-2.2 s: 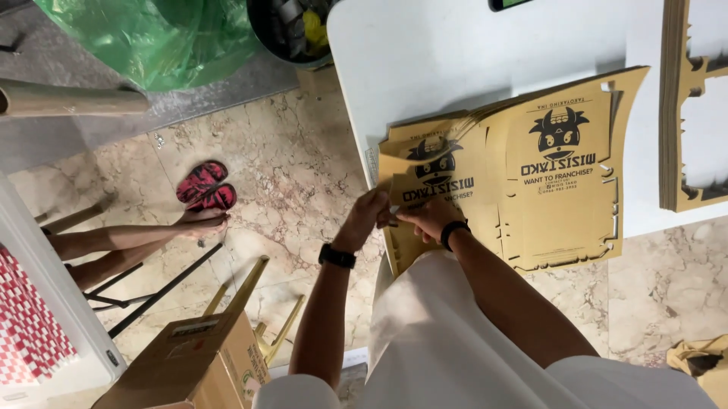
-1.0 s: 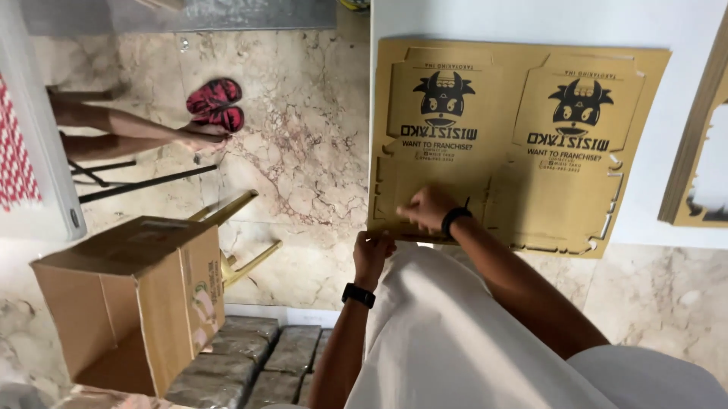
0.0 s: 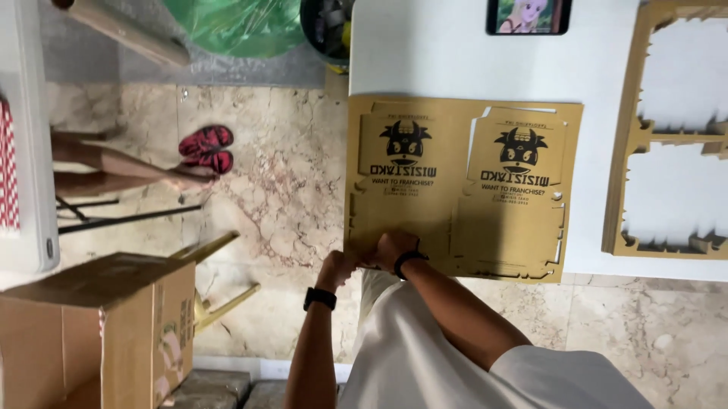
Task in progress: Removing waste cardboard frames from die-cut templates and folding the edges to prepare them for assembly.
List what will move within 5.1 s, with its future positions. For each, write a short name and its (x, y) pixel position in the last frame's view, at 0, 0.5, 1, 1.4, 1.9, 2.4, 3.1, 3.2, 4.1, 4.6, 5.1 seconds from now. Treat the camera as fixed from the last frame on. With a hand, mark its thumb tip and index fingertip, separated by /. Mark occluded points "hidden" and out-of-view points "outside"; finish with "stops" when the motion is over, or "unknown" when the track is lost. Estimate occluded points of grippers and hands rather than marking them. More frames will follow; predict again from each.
left hand: (354, 256)/(350, 267) (357, 257)/(353, 267) (355, 254)/(338, 249) (420, 248)/(429, 212) (439, 266)/(453, 207) (436, 262)/(452, 207) (432, 259)/(450, 207) (436, 262)/(451, 207) (449, 207)/(451, 152) (452, 213)/(451, 152) (454, 213)/(454, 151)
right hand: (373, 254)/(386, 259) (366, 248)/(378, 250) (424, 255)/(419, 256) (447, 264)/(437, 266) (447, 268)/(446, 272) (451, 256)/(435, 256) (442, 256)/(432, 273) (448, 253)/(438, 275) (452, 158)/(476, 147) (452, 151)/(468, 147) (463, 114)/(470, 87)

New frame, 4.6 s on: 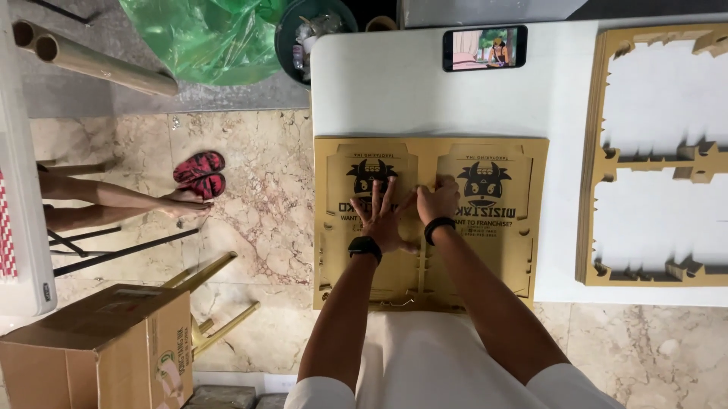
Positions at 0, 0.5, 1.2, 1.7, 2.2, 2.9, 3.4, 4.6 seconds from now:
brown cardboard waste frames: (425, 224) (429, 223) (426, 221) (425, 246) (424, 232) (421, 231) (424, 243) (421, 230)
left hand: (417, 251)/(413, 191) (418, 252)/(415, 191) (418, 254)/(413, 190) (420, 252)/(412, 188) (421, 254)/(411, 197) (417, 229)/(414, 191) stops
right hand: (417, 188)/(434, 182) (422, 154)/(428, 127) (417, 169)/(432, 167) (428, 223)/(445, 218) (443, 193)/(469, 184) (426, 195)/(451, 191) (430, 230)/(453, 230) (431, 181)/(443, 157)

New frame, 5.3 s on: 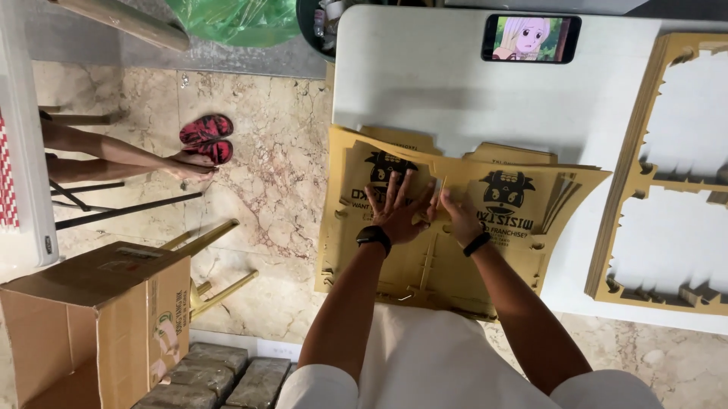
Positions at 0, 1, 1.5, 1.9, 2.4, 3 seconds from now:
brown cardboard waste frames: (437, 222) (441, 234) (458, 234) (456, 245) (456, 274) (454, 369)
left hand: (429, 223)/(433, 186) (431, 239)/(428, 181) (430, 235)/(425, 189) (408, 252)/(420, 241) (357, 253)/(377, 215) (329, 285)/(341, 284)
right hand: (442, 187)/(437, 200) (450, 213)/(434, 242) (482, 219)/(458, 239) (479, 230)/(449, 243) (471, 286)/(441, 291) (467, 408)/(439, 391)

